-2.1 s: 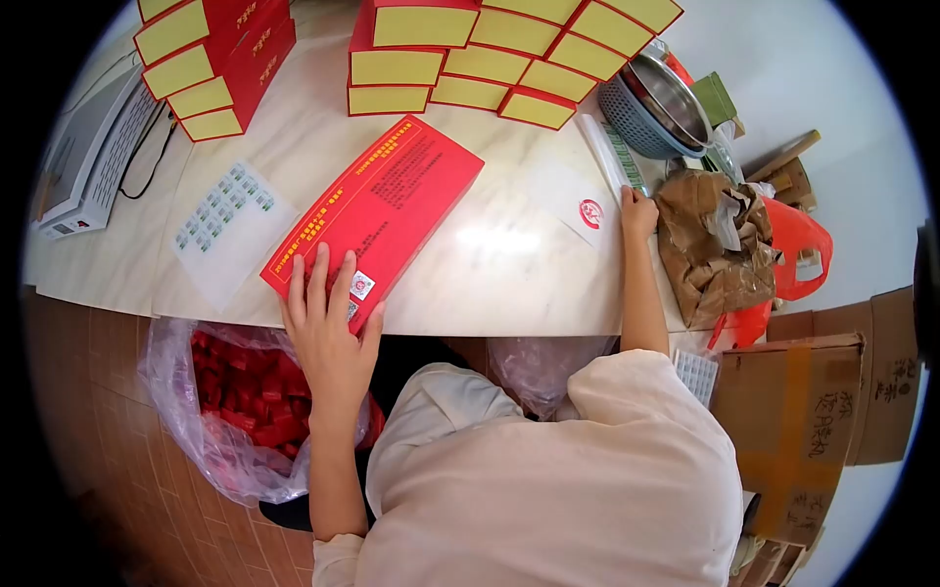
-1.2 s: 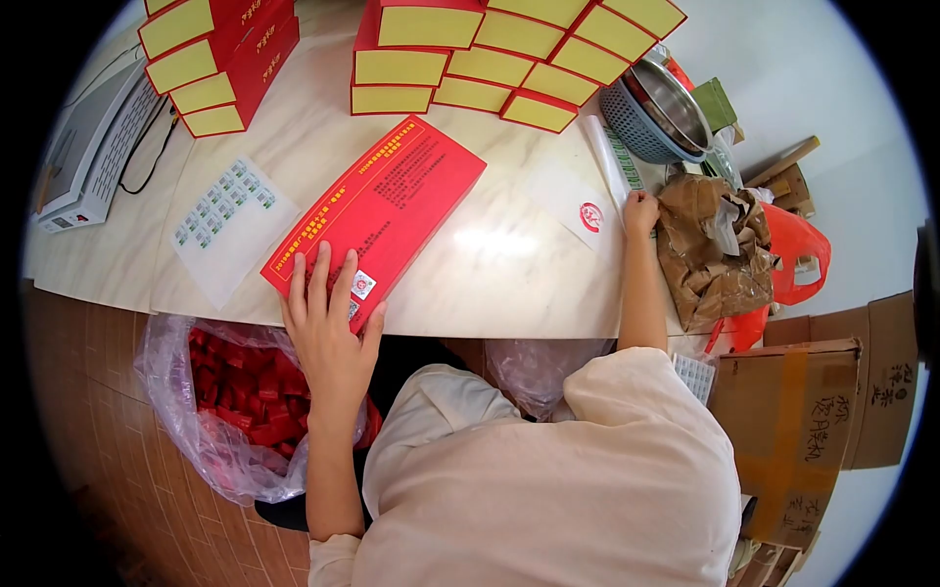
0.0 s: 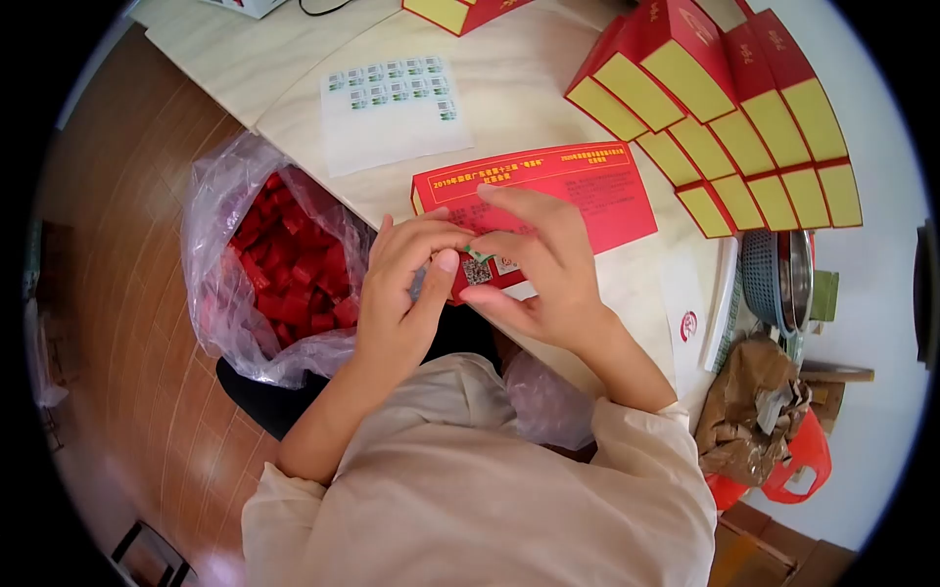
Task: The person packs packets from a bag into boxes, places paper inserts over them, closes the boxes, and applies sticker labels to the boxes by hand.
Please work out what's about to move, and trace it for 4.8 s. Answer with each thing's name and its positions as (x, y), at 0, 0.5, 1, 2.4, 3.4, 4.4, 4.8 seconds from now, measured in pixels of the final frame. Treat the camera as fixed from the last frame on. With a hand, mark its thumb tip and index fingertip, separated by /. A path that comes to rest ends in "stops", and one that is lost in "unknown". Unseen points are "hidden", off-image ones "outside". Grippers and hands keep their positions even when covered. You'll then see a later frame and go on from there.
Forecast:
red gift box with yellow ends: (536, 205) (536, 205) (536, 205) (520, 211) (504, 256) hidden hidden
green and white sticker label: (477, 251) (541, 247) (540, 250) (551, 245) (488, 322) hidden hidden
left hand: (453, 253)/(465, 244) (489, 273)/(500, 246) (491, 277)/(502, 257) (529, 314)/(541, 249) (391, 293)/(365, 255) (445, 279)/(451, 235) (445, 277)/(451, 230)
right hand: (479, 267)/(491, 235) (544, 233)/(548, 233) (545, 238)/(548, 236) (607, 164)/(603, 176) (622, 252)/(632, 237) unknown

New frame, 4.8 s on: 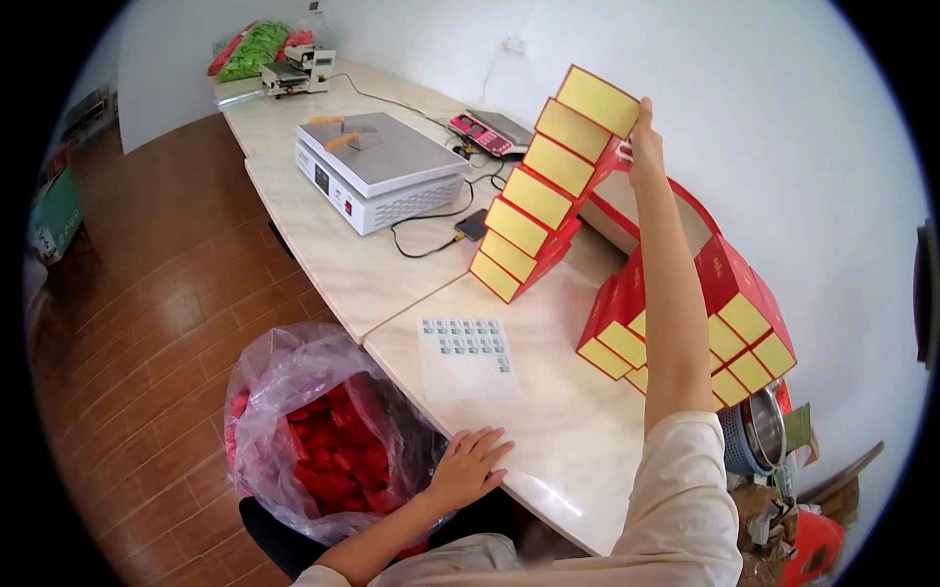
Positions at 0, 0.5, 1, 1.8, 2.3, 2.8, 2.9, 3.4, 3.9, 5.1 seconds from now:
red gift box with yellow ends: (602, 106) hidden hidden hidden hidden hidden hidden hidden (544, 128) (544, 128)
red gift box with yellow ends: (633, 296) (633, 296) (656, 299) (534, 428) (535, 415) (556, 423) (558, 415) (534, 399) (517, 397) (517, 397)
left hand: (505, 472)/(511, 443) (506, 469)/(513, 443) (508, 465)/(512, 443) (457, 465)/(446, 438) (469, 458)/(451, 435) (497, 417)/(469, 378) (514, 388)/(485, 342) (501, 371)/(501, 342) (344, 488)/(340, 478) (324, 515)/(319, 516)
right hand: (641, 100)/(621, 126) (648, 199)/(656, 207) (637, 252)/(655, 256) (513, 445)/(474, 389) (614, 406)/(609, 394) (618, 422)/(609, 414) (609, 421)/(603, 410) (607, 423)/(601, 407) (404, 494)/(396, 486) (350, 509)/(356, 508)

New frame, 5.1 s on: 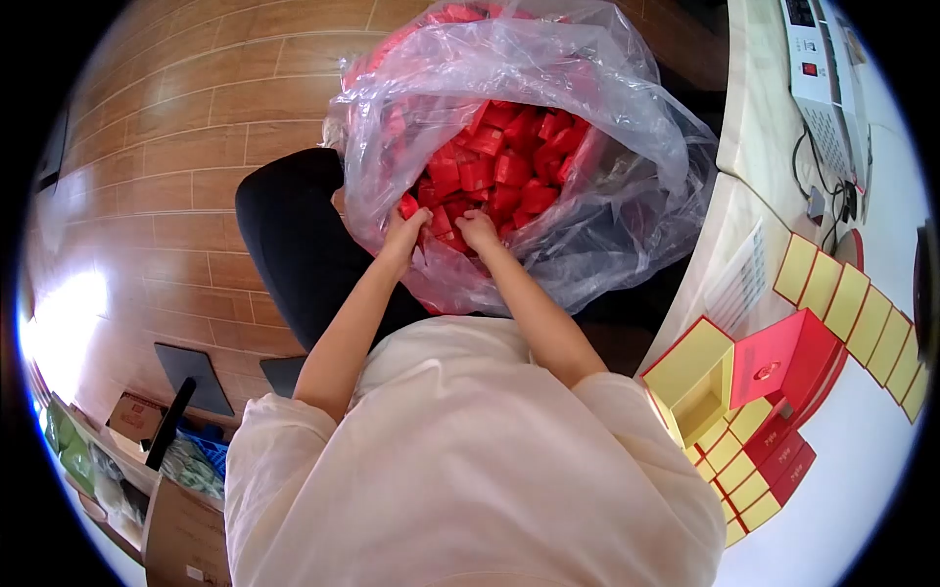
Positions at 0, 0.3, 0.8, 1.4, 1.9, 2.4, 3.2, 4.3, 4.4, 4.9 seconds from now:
bunch of red foil packets: (410, 208) (406, 204) (425, 202) (424, 214) (432, 214) (434, 207) (455, 195) (731, 426) (720, 416) (705, 419)
left hand: (429, 211)/(417, 199) (427, 200)/(411, 192) (445, 198)/(427, 189) (439, 196)/(416, 197) (433, 189)/(433, 191) (449, 199)/(430, 186) (467, 185)/(459, 171) (741, 435)/(768, 391) (738, 418)/(754, 382) (738, 404)/(736, 377)
right hand: (452, 215)/(456, 215) (441, 219)/(448, 214) (473, 184)/(475, 180) (463, 213)/(461, 190) (487, 170)/(488, 169) (484, 205)/(474, 177) (520, 181)/(530, 173) (751, 424)/(763, 391) (745, 411)/(751, 380) (733, 404)/(733, 380)

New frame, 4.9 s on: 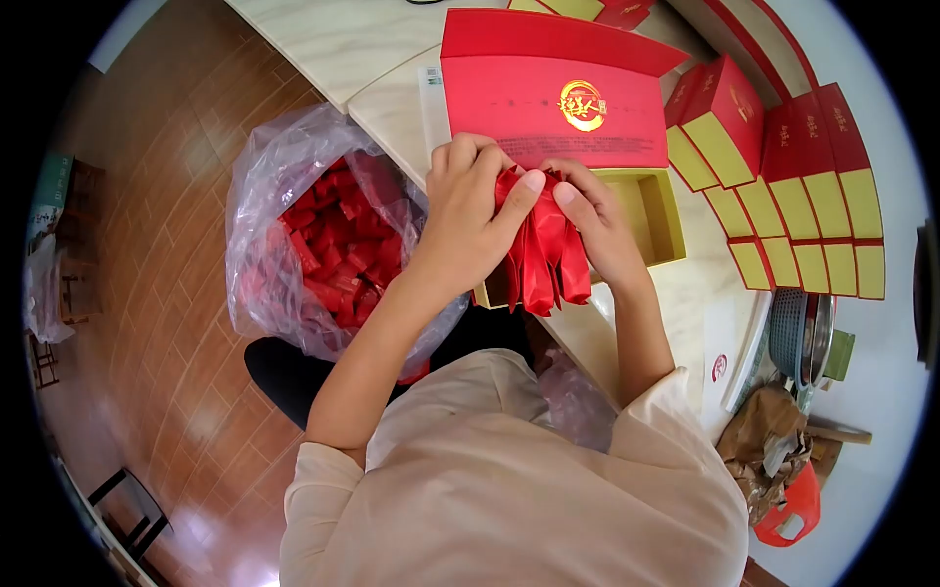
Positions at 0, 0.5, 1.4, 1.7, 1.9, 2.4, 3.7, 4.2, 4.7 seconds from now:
bunch of red foil packets: (542, 241) (547, 239) (516, 248) (511, 242) (512, 244) (504, 224) stops
left hand: (536, 182)/(508, 172) (549, 203)/(523, 171) (505, 194)/(488, 131) (506, 221)/(433, 158) (534, 290)/(458, 220) (397, 281)/(381, 256) (341, 312)/(320, 310) (335, 318)/(320, 307) (329, 308)/(340, 307)
right hand: (552, 187)/(539, 171) (557, 180)/(541, 167) (518, 203)/(540, 191) (537, 192)/(549, 196) (522, 212)/(529, 208) (412, 262)/(406, 239) (322, 299)/(329, 284) (386, 246)/(382, 236) (354, 288)/(349, 273)

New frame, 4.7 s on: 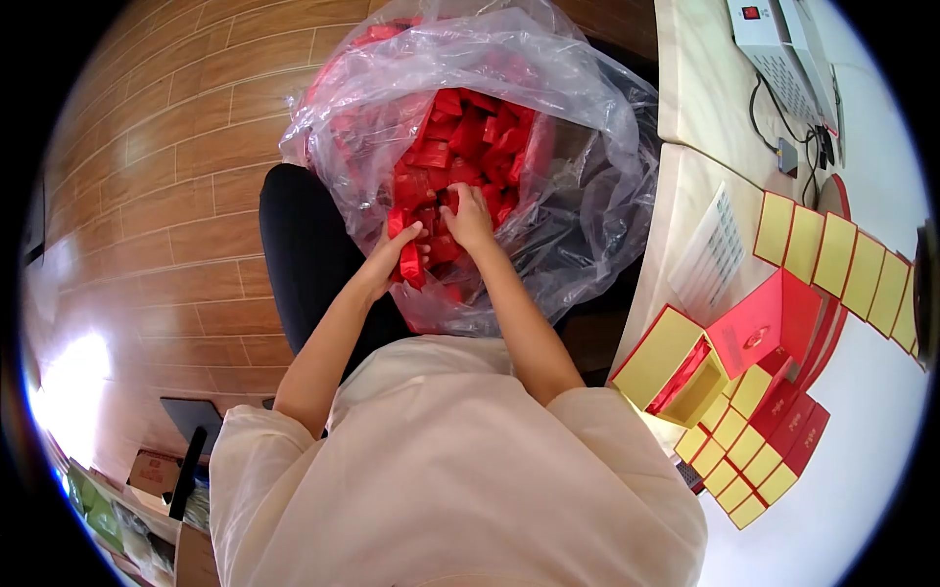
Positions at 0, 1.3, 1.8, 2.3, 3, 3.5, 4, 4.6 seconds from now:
bunch of red foil packets: (405, 247) (404, 237) (409, 242) (444, 288) (509, 394) (727, 420) (726, 419) (708, 412)
left hand: (421, 225)/(419, 222) (417, 216)/(408, 208) (417, 219)/(411, 207) (467, 288)/(441, 231) (509, 373)/(502, 315) (749, 415)/(759, 379) (749, 411)/(751, 382) (729, 396)/(726, 371)
right hand: (443, 213)/(450, 194) (462, 214)/(488, 188) (470, 198)/(476, 191) (476, 231)/(475, 232) (529, 369)/(524, 328) (752, 409)/(749, 382) (752, 406)/(749, 382) (735, 392)/(726, 374)

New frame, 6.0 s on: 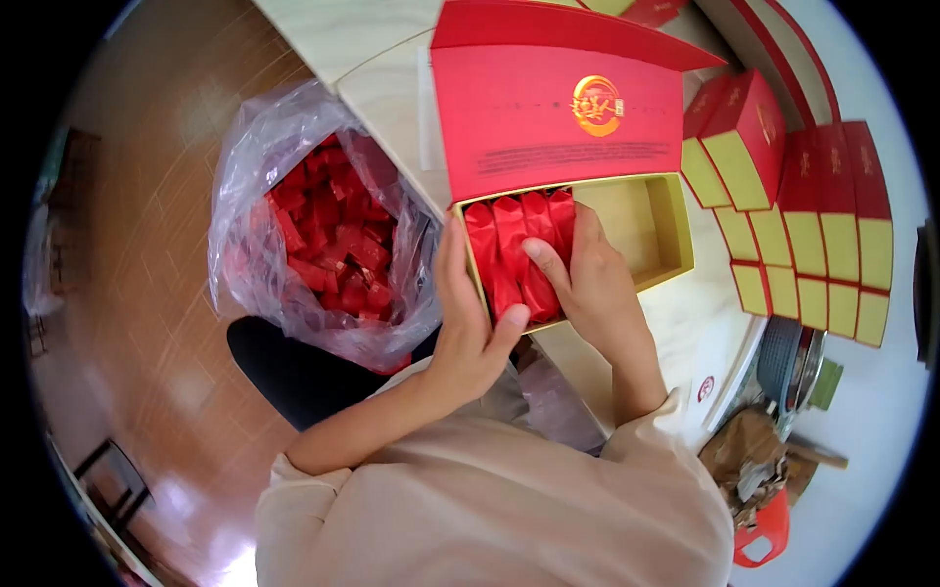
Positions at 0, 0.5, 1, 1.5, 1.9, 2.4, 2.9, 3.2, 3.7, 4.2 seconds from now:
red gift box with yellow ends: (570, 203) (489, 212) stops
bunch of red foil packets: (546, 247) (549, 228) stops
bunch of red foil packets: hidden hidden hidden hidden hidden hidden hidden (298, 311) (276, 320) (277, 319)
left hand: (520, 302)/(448, 222) (428, 290)/(397, 236) (290, 303)/(285, 293) (287, 298)/(285, 287) (259, 313)/(249, 327) (260, 314)/(245, 323) (278, 312)/(266, 308) (282, 310)/(309, 302) (276, 313)/(281, 309) (276, 308)/(282, 306)
right hand: (523, 250)/(565, 207) (530, 211)/(572, 169) (292, 243)/(290, 217) (281, 223)/(269, 194) (267, 231)/(253, 204) (288, 311)/(267, 287) (346, 292)/(347, 271) (321, 320)/(314, 319) (321, 294)/(308, 272) (326, 278)/(320, 279)

